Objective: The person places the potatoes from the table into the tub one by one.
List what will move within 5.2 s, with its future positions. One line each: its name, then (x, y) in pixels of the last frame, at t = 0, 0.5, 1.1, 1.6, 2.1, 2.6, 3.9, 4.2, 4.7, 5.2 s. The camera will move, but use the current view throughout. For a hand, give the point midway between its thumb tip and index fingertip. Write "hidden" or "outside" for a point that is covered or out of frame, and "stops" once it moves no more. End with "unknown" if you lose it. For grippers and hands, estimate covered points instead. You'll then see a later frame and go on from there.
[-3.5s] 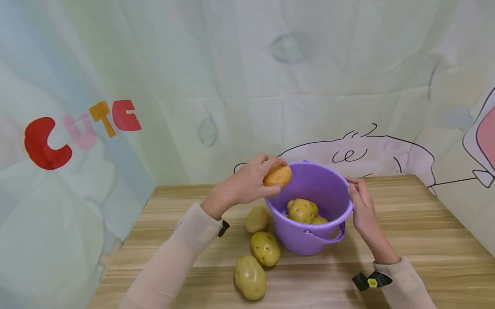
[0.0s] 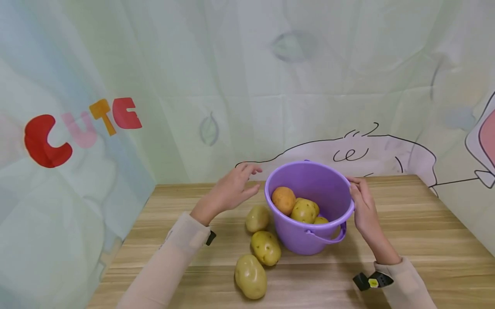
small tan potato: (258, 218) (258, 218) (258, 218) (258, 218) (261, 217) (261, 216) (258, 213) (254, 209) (248, 201) (245, 199)
left hand: (251, 178) (249, 188) (254, 202) (257, 208) (258, 212) (259, 214) (254, 211) (251, 207) (245, 199) (241, 197)

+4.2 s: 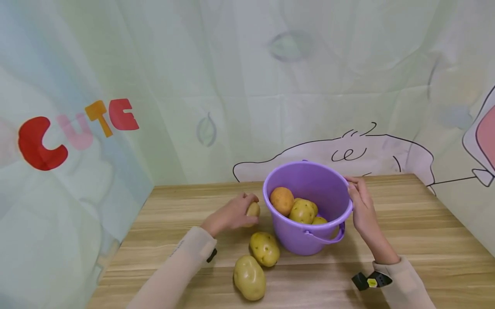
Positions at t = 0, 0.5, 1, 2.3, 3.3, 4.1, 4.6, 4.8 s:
small tan potato: (252, 210) (246, 203) (243, 200) (246, 183) (261, 181) (279, 185) (289, 191) (293, 193)
left hand: (249, 208) (243, 200) (239, 198) (245, 181) (261, 178) (278, 184) (288, 191) (291, 192)

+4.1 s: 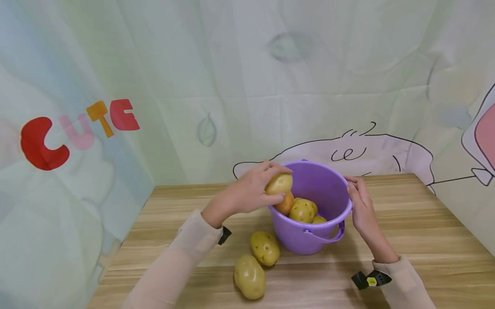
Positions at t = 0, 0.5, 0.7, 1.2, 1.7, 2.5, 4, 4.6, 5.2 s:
small tan potato: (279, 185) (289, 191) (292, 193) (297, 196) (300, 201) (325, 210) stops
left hand: (278, 183) (288, 190) (291, 192) (295, 194) (297, 199) (292, 197) (264, 201) (254, 213) (247, 240)

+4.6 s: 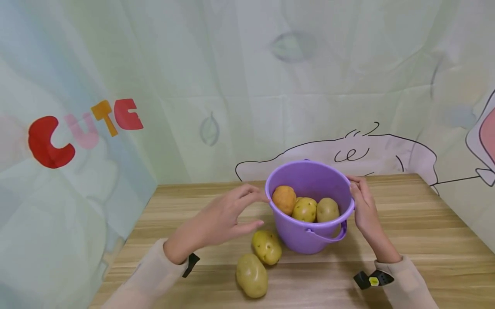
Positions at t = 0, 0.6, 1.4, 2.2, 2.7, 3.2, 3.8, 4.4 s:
left hand: (257, 211) (250, 239) (253, 261) (254, 273) (252, 280) (251, 281) (251, 279) (248, 278)

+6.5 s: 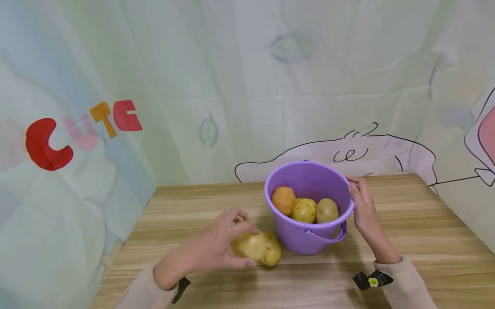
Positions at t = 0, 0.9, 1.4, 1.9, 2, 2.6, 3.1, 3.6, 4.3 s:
large smooth pale potato: (248, 244) (264, 225) (280, 210) (288, 204) (290, 203) (301, 205) (306, 217) stops
left hand: (246, 247) (261, 227) (278, 213) (286, 206) (288, 206) (299, 206) (297, 206) (288, 206) (275, 217)

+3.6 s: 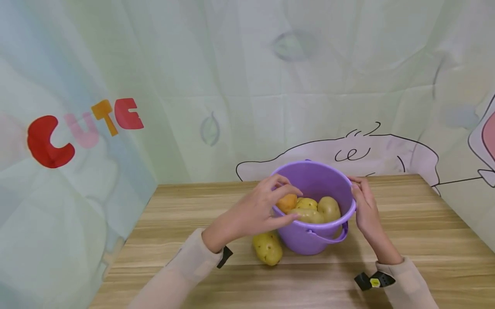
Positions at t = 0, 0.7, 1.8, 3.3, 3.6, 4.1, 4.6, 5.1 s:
left hand: (289, 206) (276, 216) (265, 242) (269, 248) stops

